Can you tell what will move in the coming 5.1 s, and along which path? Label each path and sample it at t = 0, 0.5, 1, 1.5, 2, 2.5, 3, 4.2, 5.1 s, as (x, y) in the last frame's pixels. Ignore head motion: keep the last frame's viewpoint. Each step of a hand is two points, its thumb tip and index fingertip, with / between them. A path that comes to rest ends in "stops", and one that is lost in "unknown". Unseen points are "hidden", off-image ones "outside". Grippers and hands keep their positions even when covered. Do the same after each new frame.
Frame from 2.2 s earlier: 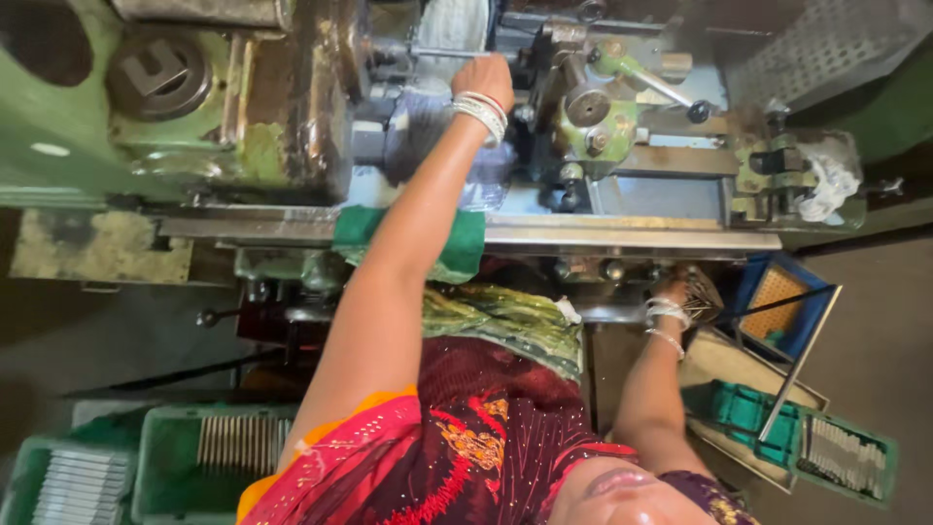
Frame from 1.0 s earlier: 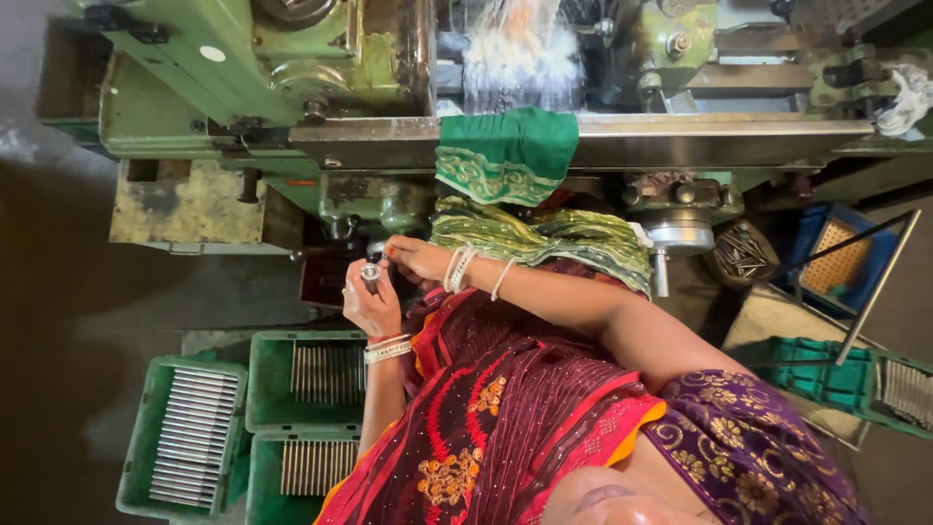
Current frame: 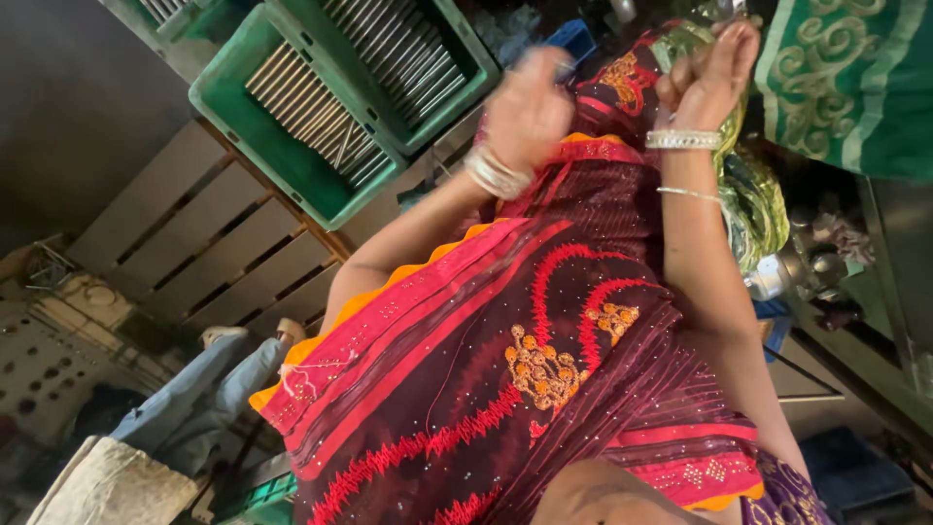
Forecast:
steel shaft: (542, 80) (353, 113) hidden hidden hidden hidden hidden hidden hidden
steel shaft: hidden hidden hidden (261, 179) (325, 25) (573, 187) (712, 203) (725, 79) outside
metal clamp collar: (725, 26) (581, 77) (535, 109) (540, 106) (549, 67) (634, 148) (732, 182) (725, 79) outside
left hand: (554, 88)/(558, 56) (366, 105)/(377, 107) (227, 129)/(231, 125) (289, 181)/(276, 168) (344, 6)/(351, 30) (620, 174)/(646, 143) (725, 225)/(739, 210) (791, 51)/(727, 76) outside
right hand: (727, 30)/(715, 30) (598, 98)/(591, 98) (547, 116)/(542, 117) (553, 123)/(556, 123) (565, 82)/(552, 92) (643, 164)/(631, 159) (727, 186)/(713, 194) outside outside

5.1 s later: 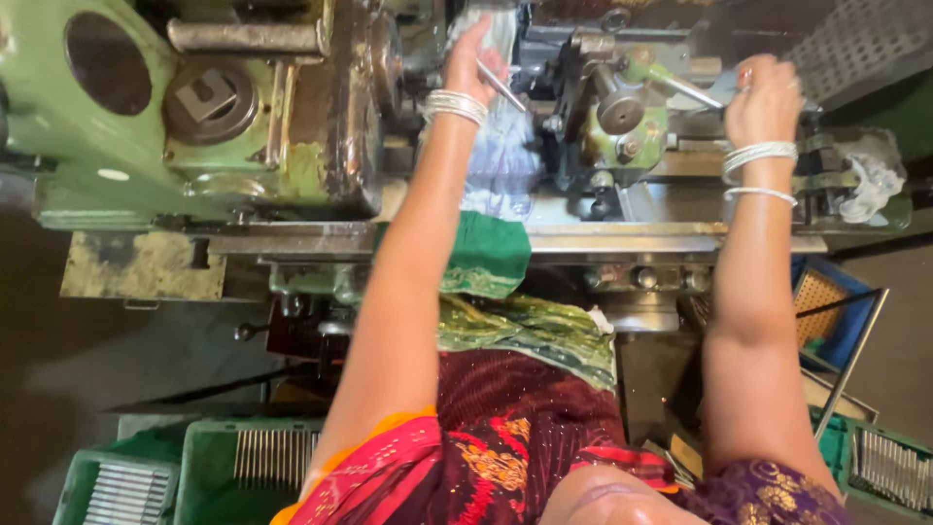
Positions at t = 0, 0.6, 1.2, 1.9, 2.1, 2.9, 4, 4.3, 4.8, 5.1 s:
steel shaft: hidden (466, 91) (466, 91) (466, 91) (466, 91) (449, 117) (425, 124) (420, 135) (416, 142) (416, 142)
steel shaft: (496, 82) (459, 76) (440, 83) (431, 89) (428, 89) (413, 104) (420, 104) (415, 116) (413, 123) (414, 123)
metal clamp collar: (404, 187) (458, 69) (438, 75) (430, 80) (429, 81) (410, 101) (377, 102) (372, 114) (370, 122) (372, 123)
tailstock lever with black knob: (688, 89) (671, 102) (660, 110) (653, 114) (653, 116) (646, 115) (604, 133) (605, 146) (616, 129) (598, 156)
left hand: outside/(485, 25) (463, 47)/(463, 60) (441, 55)/(453, 65) (432, 60)/(444, 71) (431, 61)/(443, 70) (412, 72)/(424, 86) (360, 66)/(387, 69) (357, 79)/(383, 80) (356, 87)/(382, 85) (357, 90)/(383, 89)
right hand: (751, 82)/(744, 68) (712, 115)/(707, 104) (697, 125)/(691, 111) (686, 123)/(683, 118) (685, 123)/(682, 120) (672, 128)/(668, 120) (625, 162)/(623, 153) (629, 178)/(627, 155) (653, 155)/(640, 118) (623, 180)/(624, 172)

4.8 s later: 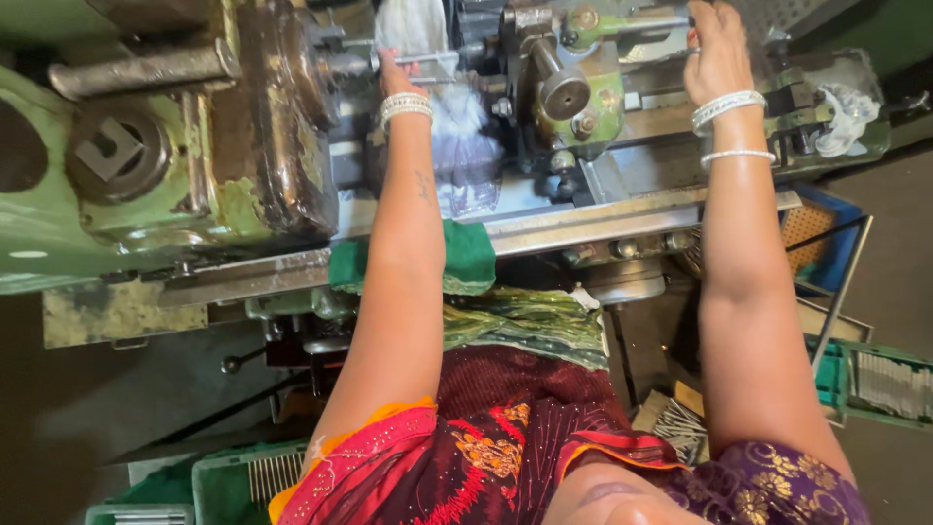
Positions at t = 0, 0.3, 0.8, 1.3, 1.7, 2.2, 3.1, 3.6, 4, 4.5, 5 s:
steel shaft: (426, 80) (425, 81) (429, 90) (443, 93) (434, 97) (198, 419) (310, 453) (330, 452) (314, 518) hidden hidden
steel shaft: (420, 58) (421, 59) (424, 67) (403, 67) stops
metal clamp collar: hidden hidden hidden hidden hidden (191, 422) (306, 456) (347, 343) (354, 367) (346, 370) (329, 382)
tailstock lever with black knob: (649, 22) (628, 60) (641, 61) (609, 70) stops
left hand: (360, 19)/(384, 16) (360, 23)/(385, 21) (363, 30)/(386, 27) (467, 63)/(451, 72) (449, 97)/(405, 57) (196, 405)/(185, 406) (311, 437)/(290, 436) (328, 455)/(315, 447) (297, 513)/(305, 511) outside outside
right hand: (702, 36)/outside (666, 74)/(666, 66) (688, 82)/(679, 72) (813, 210)/(808, 197) (705, 242)/(713, 214) (409, 386)/(409, 379) (310, 426)/(312, 435) (366, 343)/(370, 351) (372, 365)/(377, 367) (365, 365)/(371, 368) (344, 375)/(352, 378)

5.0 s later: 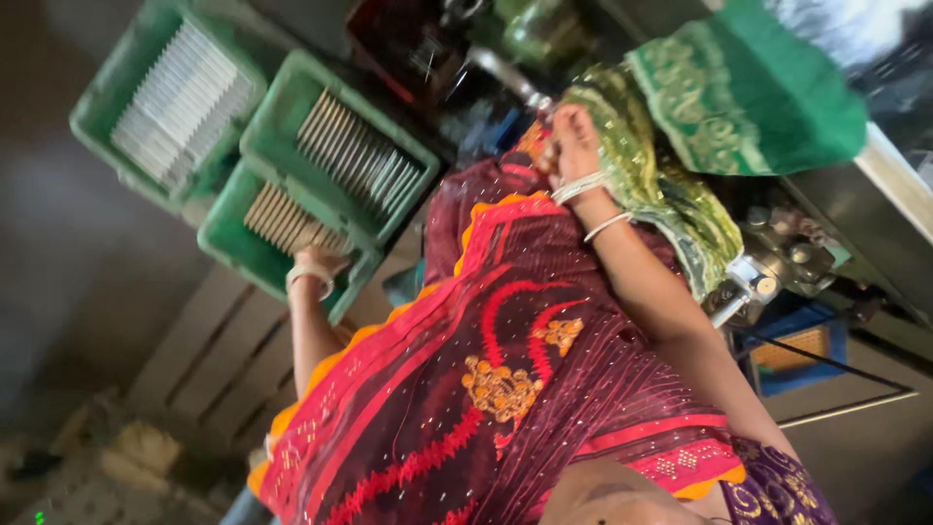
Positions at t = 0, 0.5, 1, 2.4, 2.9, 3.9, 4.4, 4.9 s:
steel shaft: (321, 255) (482, 65) (554, 110) (468, 51) (473, 43) outside outside outside
metal clamp collar: (541, 104) (565, 59) (601, 62) (468, 51) (473, 43) outside outside outside
left hand: (350, 258)/(339, 260) (487, 68)/(500, 55) (588, 76)/(600, 50) (504, 31)/(466, 52) (508, 18)/(469, 41) outside outside outside
right hand: (563, 112)/(561, 121) (579, 72)/(568, 84) (625, 80)/(620, 77) (760, 167)/(753, 169) (897, 216)/(874, 217) outside outside outside

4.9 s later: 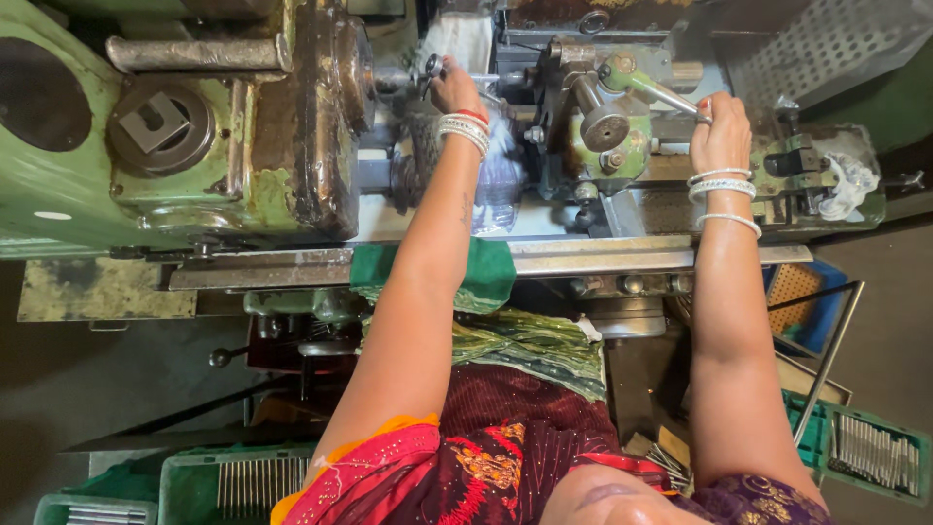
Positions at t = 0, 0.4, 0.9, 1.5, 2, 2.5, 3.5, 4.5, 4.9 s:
steel shaft: (469, 79) (469, 79) (469, 79) (469, 79) (473, 71) (474, 107) (482, 76) (501, 90) (417, 143)
steel shaft: (433, 73) (436, 70) (439, 70) (440, 68) (434, 58) (432, 80) (461, 70) (463, 60) (463, 60)
tailstock lever with black knob: (668, 93) (669, 93) (671, 91) (672, 92) (663, 97) (680, 80) (683, 82) (675, 80) (675, 80)
left hand: (436, 38)/(447, 54) (440, 37)/(447, 48) (444, 36)/(456, 49) (448, 32)/(459, 44) (434, 20)/(436, 40) (440, 44)/(449, 66) (426, 34)/(448, 37) (519, 96)/(505, 95) (426, 140)/(401, 117)
right hand: (707, 99)/(702, 98) (710, 106)/(704, 97) (711, 96)/(708, 97) (711, 100)/(706, 98) (698, 111)/(699, 110) (711, 89)/(711, 79) (716, 90)/(713, 80) (829, 239)/(824, 234) (693, 255)/(690, 238)

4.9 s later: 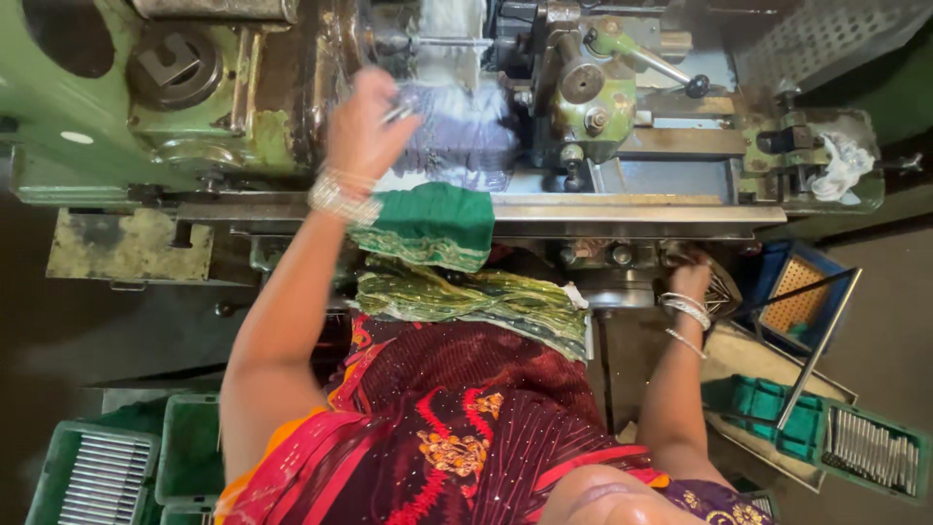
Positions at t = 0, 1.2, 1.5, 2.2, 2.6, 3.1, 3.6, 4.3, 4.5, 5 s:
steel shaft: (391, 111) (317, 350) (337, 329) (300, 448) hidden hidden hidden hidden hidden hidden
steel shaft: hidden hidden hidden hidden hidden outside (309, 358) (348, 338) (332, 326) (295, 364)
metal clamp collar: (382, 96) (341, 332) (334, 323) (393, 289) (390, 286) (395, 282) (388, 280) (357, 300) (352, 306) (351, 348)
left hand: (413, 117)/(389, 94) (344, 334)/(319, 324) (338, 319)/(320, 317) (284, 439)/(290, 430) outside outside (312, 360)/(308, 345) (343, 306)/(339, 293) (358, 311)/(345, 303) (343, 327)/(327, 349)
right hand: (680, 246)/(679, 229) (346, 319)/(348, 326) (356, 300)/(363, 302) (407, 284)/(410, 289) (406, 282)/(409, 286) (408, 277)/(410, 277) (398, 278)/(405, 287) (371, 292)/(370, 287) (368, 291)/(374, 310) (366, 323)/(391, 345)

